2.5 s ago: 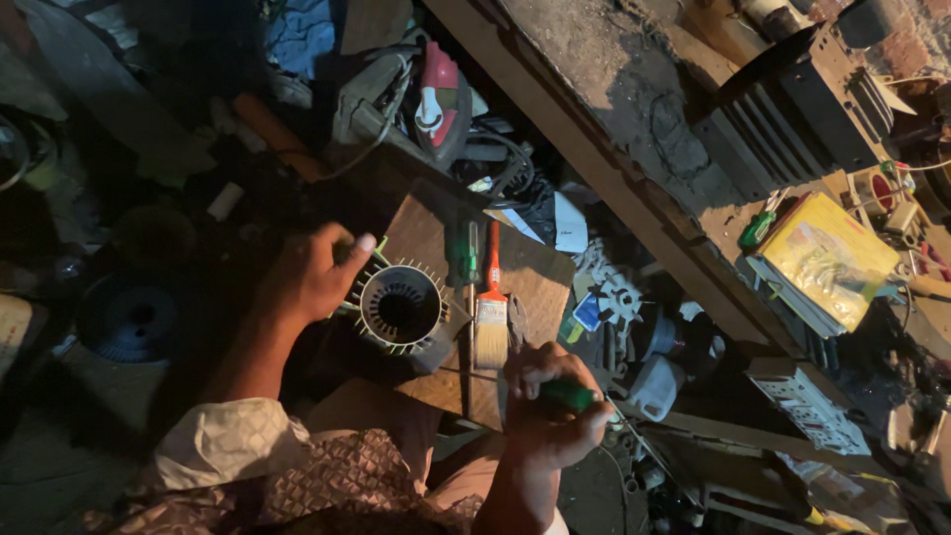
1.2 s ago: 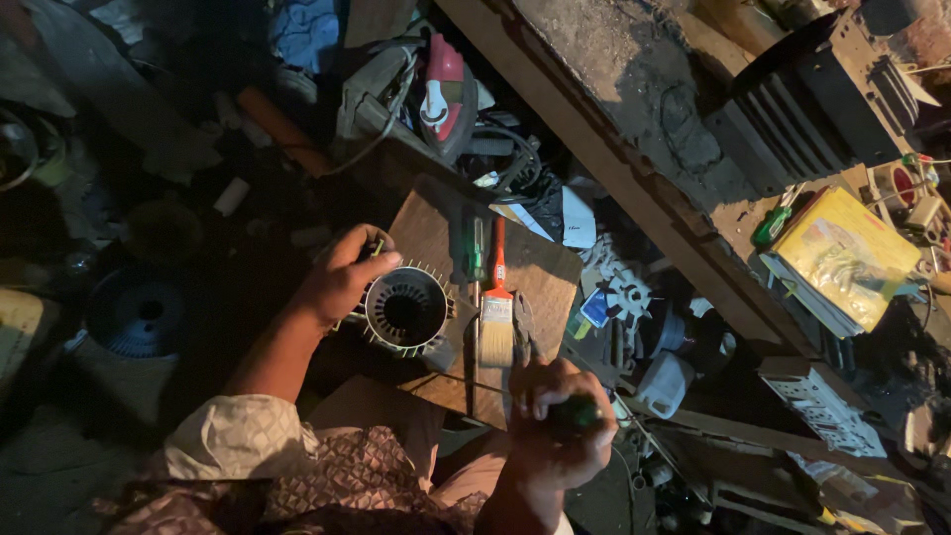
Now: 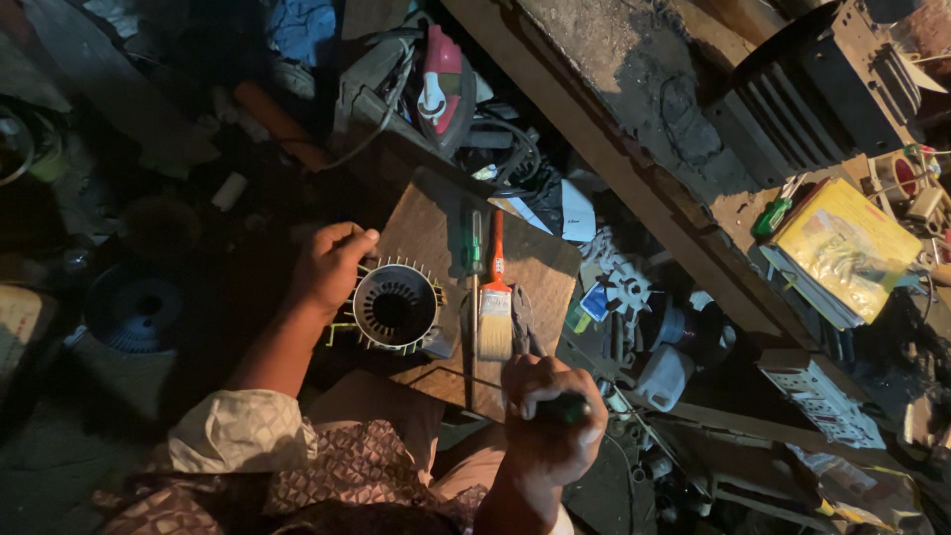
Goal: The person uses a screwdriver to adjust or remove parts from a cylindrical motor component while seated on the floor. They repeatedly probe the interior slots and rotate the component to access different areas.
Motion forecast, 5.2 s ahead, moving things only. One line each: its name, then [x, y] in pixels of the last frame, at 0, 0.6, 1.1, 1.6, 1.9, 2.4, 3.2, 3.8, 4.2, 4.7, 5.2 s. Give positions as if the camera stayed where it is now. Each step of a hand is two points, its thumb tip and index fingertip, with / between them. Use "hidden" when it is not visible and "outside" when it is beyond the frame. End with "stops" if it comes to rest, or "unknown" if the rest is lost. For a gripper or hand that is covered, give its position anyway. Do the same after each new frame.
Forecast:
long green-handled screwdriver: [556, 404] [567, 444] [503, 402] [476, 399] [477, 423] [487, 398] [493, 404] [501, 386] [493, 358] [488, 390] [482, 388]
left hand: [378, 228]/[376, 252] [388, 236]/[386, 256] [407, 263]/[407, 260] [411, 268]/[405, 264] [406, 269]/[400, 266] [402, 269]/[398, 264] [400, 268]/[393, 262] [394, 263]/[393, 264] [397, 256]/[399, 253] [396, 252]/[396, 249] [399, 250]/[396, 245]
right hand: [605, 431]/[540, 401] [655, 500]/[609, 469] [602, 478]/[592, 476] [566, 457]/[568, 473] [570, 500]/[576, 513] [602, 463]/[592, 483] [610, 479]/[585, 493] [642, 436]/[576, 451] [638, 388]/[562, 405] [615, 459]/[534, 457] [621, 461]/[542, 455]

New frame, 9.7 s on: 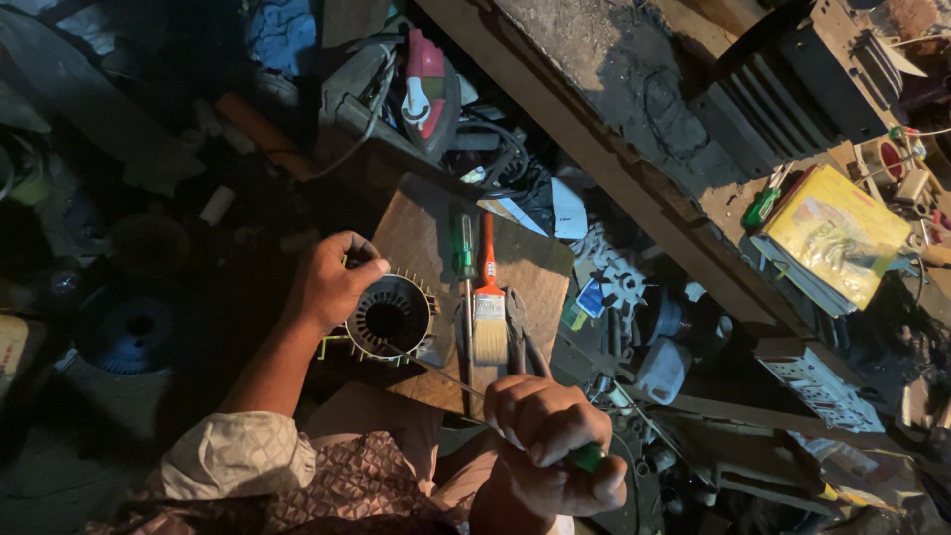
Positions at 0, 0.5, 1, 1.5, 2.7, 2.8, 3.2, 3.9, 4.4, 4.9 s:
green finned cylindrical motor housing: [389, 317] [390, 317] [390, 316] [397, 319] [392, 319] [392, 317] [394, 294] [386, 303] [396, 309] [399, 298]
long green-handled screwdriver: [480, 395] [480, 394] [480, 393] [487, 392] [489, 434] [491, 435] [463, 423] [440, 422] [438, 426] [426, 412]
left hand: [388, 260]/[383, 258] [388, 259]/[381, 258] [389, 259]/[380, 260] [395, 260]/[371, 263] [374, 252]/[368, 268] [370, 251]/[363, 265] [382, 277]/[374, 253] [380, 263]/[389, 245] [385, 259]/[386, 262] [382, 249]/[379, 259]
right hand: [626, 464]/[543, 457] [628, 465]/[544, 457] [627, 464]/[544, 454] [663, 473]/[575, 467] [580, 516]/[541, 502] [585, 511]/[539, 498] [512, 506]/[483, 461] [462, 484]/[465, 441] [451, 480]/[447, 439] [432, 494]/[436, 431]

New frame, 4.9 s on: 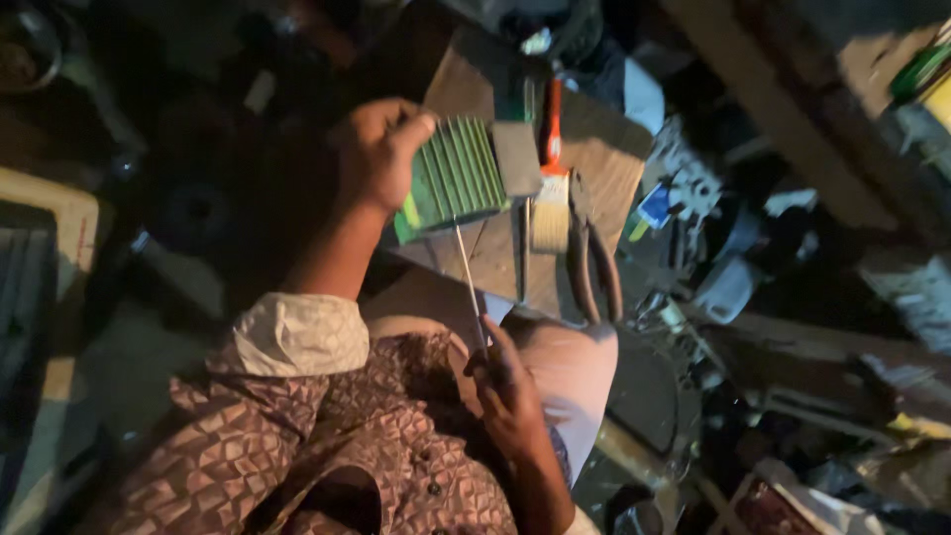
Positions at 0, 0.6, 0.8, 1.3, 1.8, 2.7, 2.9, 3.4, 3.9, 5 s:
green finned cylindrical motor housing: [450, 175] [429, 170] [434, 172] [433, 173] [447, 170] [454, 174] [460, 178] [452, 184] [457, 177] [464, 138]
long green-handled screwdriver: [475, 305] [470, 298] [444, 313] [471, 314] [463, 311] [465, 315] [466, 330] [466, 321] [470, 321] [469, 286]
left hand: [433, 115]/[429, 130] [382, 115]/[404, 118] [384, 117]/[406, 118] [383, 112]/[405, 114] [402, 113]/[420, 117] [447, 151]/[446, 105] [450, 157]/[445, 113] [447, 152]/[446, 114] [448, 149]/[449, 115] [476, 100]/[471, 69]
right hand: [480, 382]/[485, 324] [475, 381]/[481, 317] [466, 388]/[465, 326] [482, 388]/[488, 328] [470, 378]/[471, 324] [479, 369]/[471, 322] [489, 371]/[475, 330] [488, 347]/[466, 310] [492, 347]/[470, 310] [485, 310]/[474, 287]

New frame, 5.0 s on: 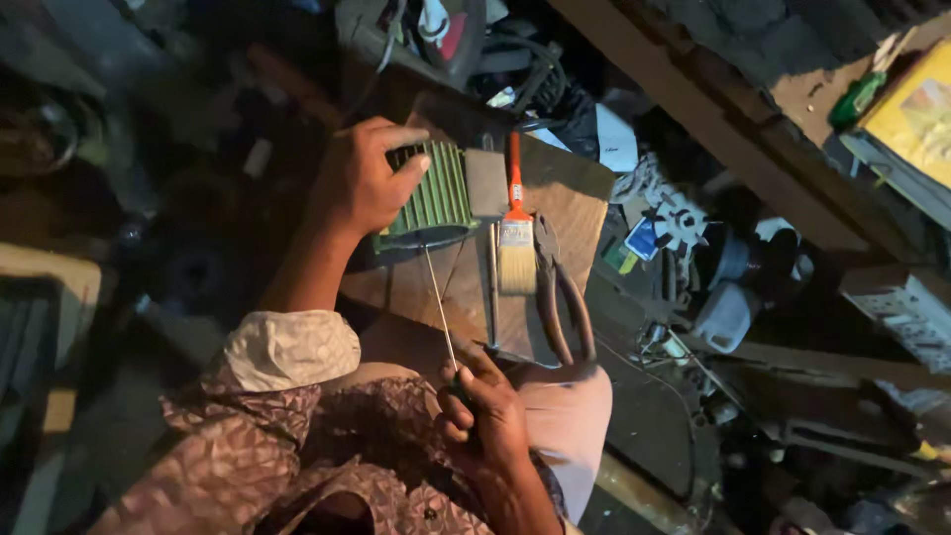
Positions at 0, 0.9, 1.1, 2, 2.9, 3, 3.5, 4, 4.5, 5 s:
long green-handled screwdriver: [446, 331] [448, 332] [448, 328] [449, 325] [460, 341] [460, 336] [456, 322] [459, 340] [485, 326] [493, 326]
right hand: [461, 355]/[452, 332] [458, 352]/[447, 320] [464, 357]/[452, 322] [472, 357]/[461, 324] [476, 369]/[463, 334] [475, 363]/[461, 327] [476, 355]/[464, 323] [478, 364]/[467, 335] [499, 369]/[494, 332] [504, 392]/[505, 353]

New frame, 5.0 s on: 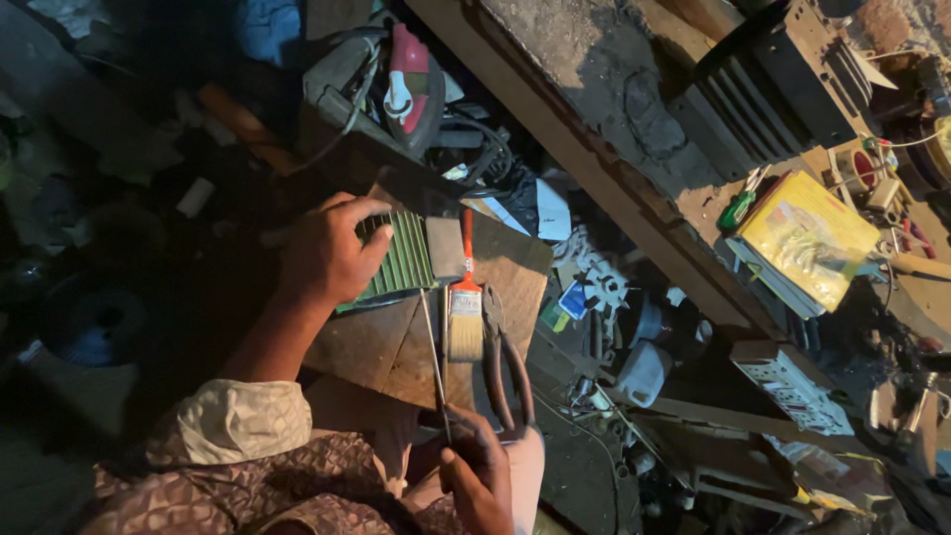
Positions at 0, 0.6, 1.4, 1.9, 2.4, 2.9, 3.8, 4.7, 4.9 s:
long green-handled screwdriver: [440, 386] [494, 419] [471, 299] stops
right hand: [448, 453]/[450, 413] [501, 464]/[490, 441] [429, 364]/[435, 346] stops

